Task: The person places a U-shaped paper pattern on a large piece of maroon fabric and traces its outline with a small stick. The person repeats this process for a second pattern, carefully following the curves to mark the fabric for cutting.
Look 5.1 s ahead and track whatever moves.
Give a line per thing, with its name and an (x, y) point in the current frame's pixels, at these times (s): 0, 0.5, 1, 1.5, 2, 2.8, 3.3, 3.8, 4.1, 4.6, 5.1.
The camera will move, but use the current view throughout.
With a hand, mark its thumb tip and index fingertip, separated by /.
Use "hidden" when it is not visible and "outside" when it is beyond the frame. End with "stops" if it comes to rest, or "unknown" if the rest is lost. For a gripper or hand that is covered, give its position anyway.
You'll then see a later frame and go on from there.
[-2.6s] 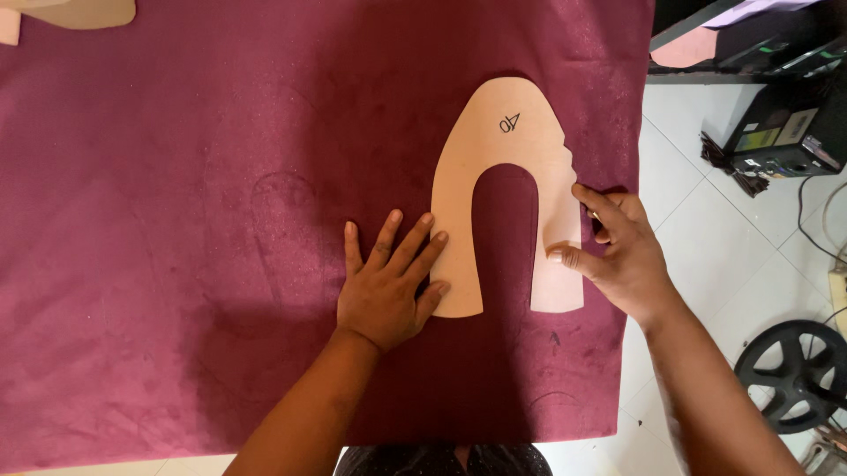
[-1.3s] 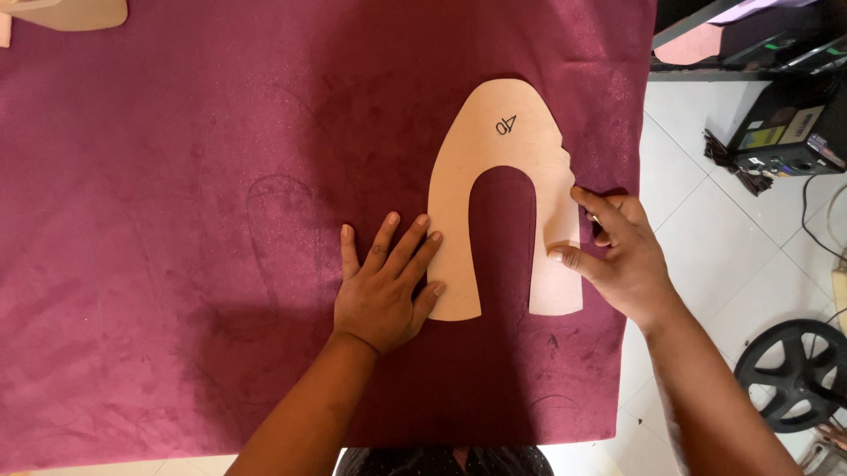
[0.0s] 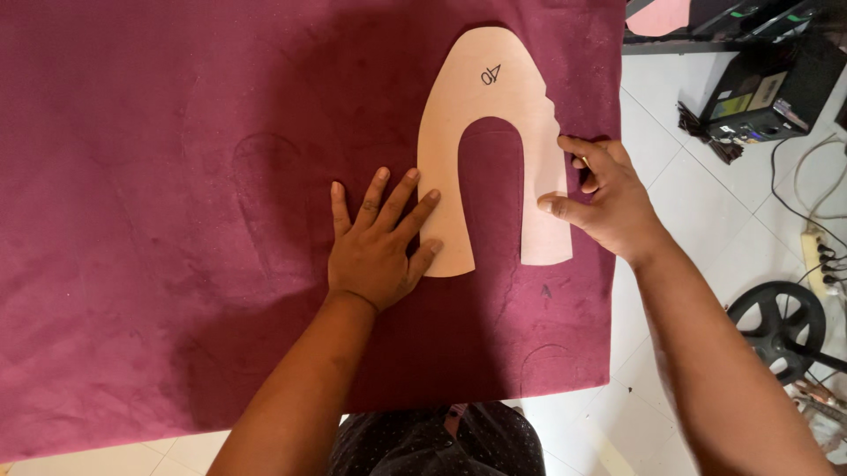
small thin tracing stick: (584, 161) (578, 163) hidden hidden hidden hidden hidden (431, 234) (422, 246) (427, 256) (420, 168)
left hand: (438, 242)/(434, 193) (439, 246)/(430, 193) (536, 237)/(483, 181) (540, 237)/(482, 182) (478, 247)/(446, 201) (454, 270)/(428, 225) (526, 239)/(484, 190) (526, 244)/(501, 206) (534, 234)/(513, 189) (538, 247)/(521, 213) (521, 245)/(490, 202)
right hand: (544, 210)/(559, 144) (540, 211)/(558, 141) (542, 207)/(558, 139) (546, 202)/(556, 137) (545, 202)/(554, 135) (549, 207)/(554, 139) (551, 204)/(557, 136) (427, 238)/(424, 238) (420, 255)/(414, 257) (432, 253)/(422, 254) (433, 191)/(424, 185)

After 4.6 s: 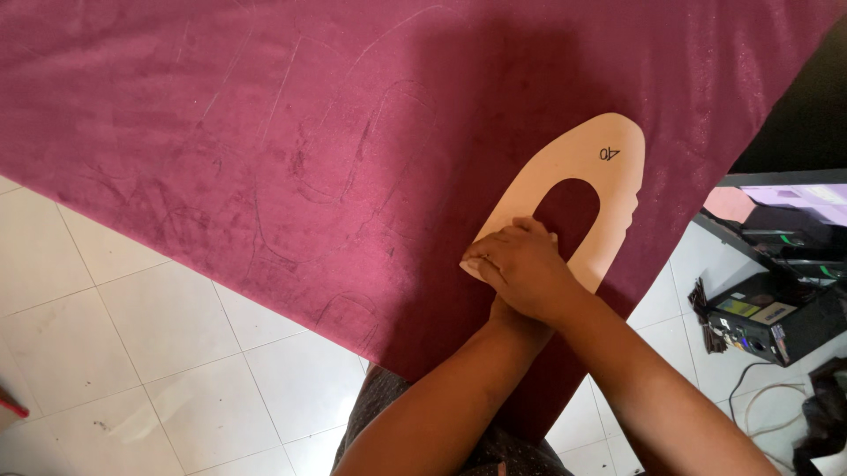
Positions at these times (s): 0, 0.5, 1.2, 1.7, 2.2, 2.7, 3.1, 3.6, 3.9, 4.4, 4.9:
small thin tracing stick: (476, 257) (516, 190) (505, 204) (598, 115) (619, 113) (640, 111) (655, 125) (655, 183) (650, 196) (643, 232) (642, 248)
left hand: (555, 307)/(556, 274) (545, 297)/(541, 250) (556, 291)/(550, 241) (538, 284)/(584, 188) (523, 262)/(595, 192) (514, 250)/(595, 192) (531, 274)/(601, 186) (543, 288)/(605, 187) (554, 295)/(607, 185) stops
right hand: (483, 256)/(473, 253) (516, 212)/(509, 204) (517, 196)/(513, 195) (604, 111)/(597, 111) (604, 120)/(595, 117) (646, 111)/(637, 109) (665, 121)/(655, 122) (669, 183)/(658, 179) (665, 199)/(655, 192) (655, 239)/(646, 233) (648, 263)/(638, 255)

